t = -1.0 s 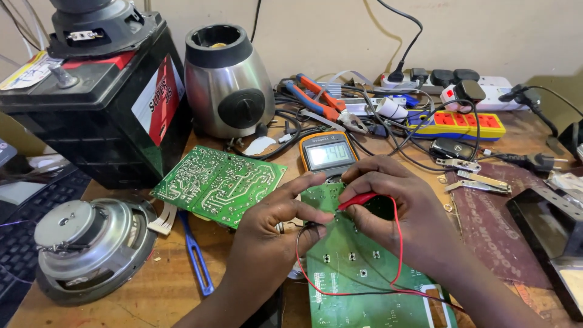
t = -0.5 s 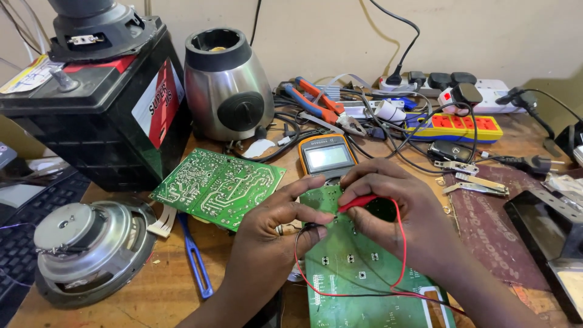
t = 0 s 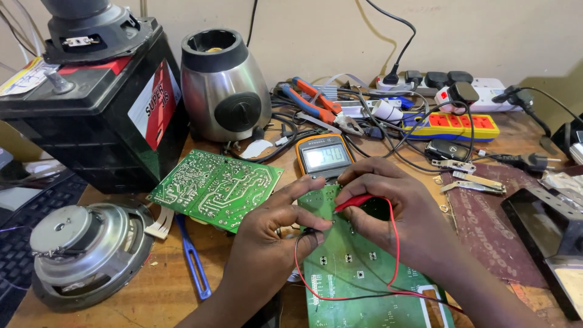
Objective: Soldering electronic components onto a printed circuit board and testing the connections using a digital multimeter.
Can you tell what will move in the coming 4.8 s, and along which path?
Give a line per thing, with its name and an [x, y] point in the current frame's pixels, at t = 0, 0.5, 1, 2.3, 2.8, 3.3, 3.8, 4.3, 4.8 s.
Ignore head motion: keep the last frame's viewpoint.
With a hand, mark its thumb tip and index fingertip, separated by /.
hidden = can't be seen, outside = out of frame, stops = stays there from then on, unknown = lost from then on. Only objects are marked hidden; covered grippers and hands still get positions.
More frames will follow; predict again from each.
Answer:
red multimeter probe: [354, 201] [355, 204] [358, 196] [355, 205] [356, 204] [397, 158] [395, 156] [356, 151] [358, 155]
black multimeter probe: [309, 231] [310, 231] [304, 227] [309, 229] [309, 228] [284, 200] [282, 198] [278, 210] [278, 211]
left hand: [326, 235]/[329, 229] [326, 235]/[329, 229] [322, 232]/[321, 225] [325, 233]/[328, 226] [325, 232]/[328, 226] [300, 202]/[301, 198] [290, 206]/[296, 195] [289, 210]/[298, 200] [288, 211]/[299, 200]
right hand: [345, 211]/[339, 208] [346, 213]/[338, 211] [348, 206]/[342, 204] [346, 216]/[338, 213] [345, 215]/[338, 212] [385, 163]/[382, 157] [382, 163]/[378, 157] [350, 158]/[345, 157] [349, 163]/[346, 161]

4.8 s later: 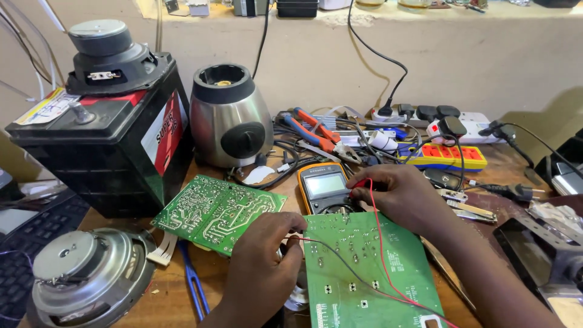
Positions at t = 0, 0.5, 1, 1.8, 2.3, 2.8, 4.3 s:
red multimeter probe: [359, 186] [361, 183] [362, 181] [387, 183] hidden hidden hidden
black multimeter probe: [284, 241] [285, 243] [285, 243] [292, 237] [307, 212] [341, 217] hidden
left hand: [293, 240]/[304, 229] [294, 243]/[305, 230] [296, 243]/[305, 230] [291, 245]/[305, 231] [294, 231]/[308, 227] [320, 244]/[327, 241] [319, 247]/[315, 211]
right hand: [351, 194]/[347, 191] [351, 191]/[350, 192] [354, 191]/[350, 192] [386, 191]/[379, 189] [367, 188]/[351, 171] [331, 229]/[321, 215] [388, 205]/[383, 214]

